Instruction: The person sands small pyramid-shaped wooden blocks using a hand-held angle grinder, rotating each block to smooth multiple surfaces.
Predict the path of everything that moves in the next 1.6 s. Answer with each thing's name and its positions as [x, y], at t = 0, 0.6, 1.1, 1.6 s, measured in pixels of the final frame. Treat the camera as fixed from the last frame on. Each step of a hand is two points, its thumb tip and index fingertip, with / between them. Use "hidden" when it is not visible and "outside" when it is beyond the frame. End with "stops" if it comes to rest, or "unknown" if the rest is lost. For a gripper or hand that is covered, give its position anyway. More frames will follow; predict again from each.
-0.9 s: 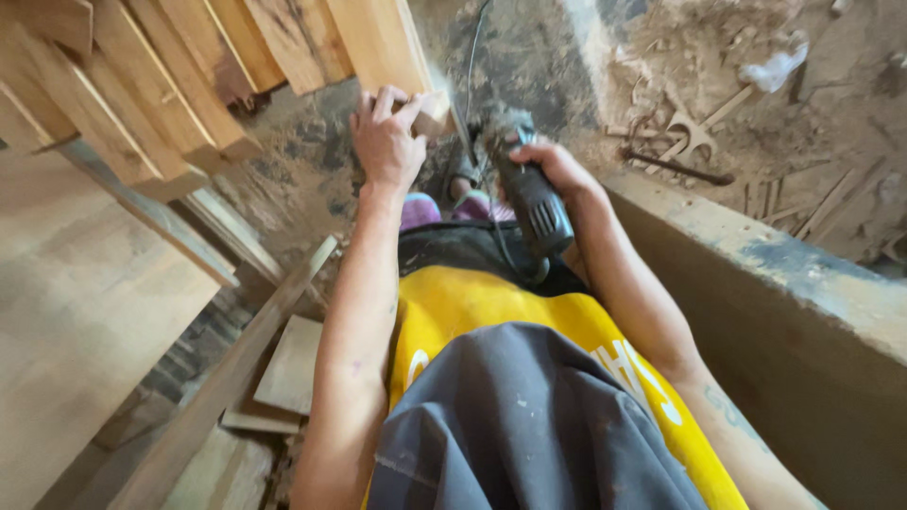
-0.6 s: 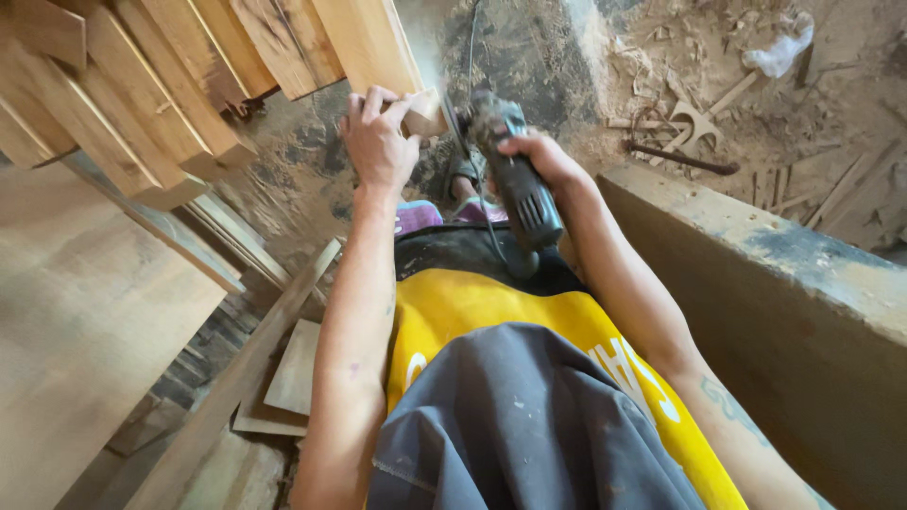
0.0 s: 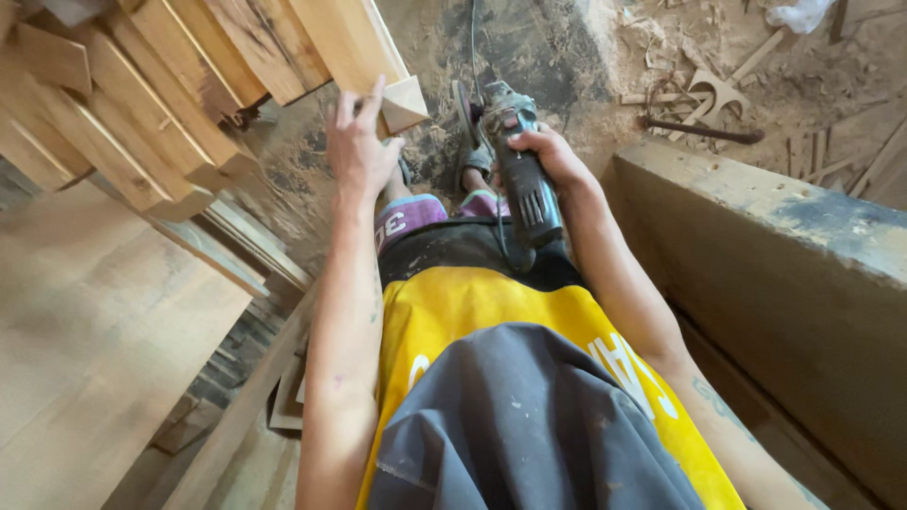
left hand: [406, 140]/[379, 82] [402, 134]/[400, 97] stops
right hand: [516, 143]/[502, 142] [499, 141]/[486, 136] [497, 134]/[484, 134] [520, 145]/[506, 162]

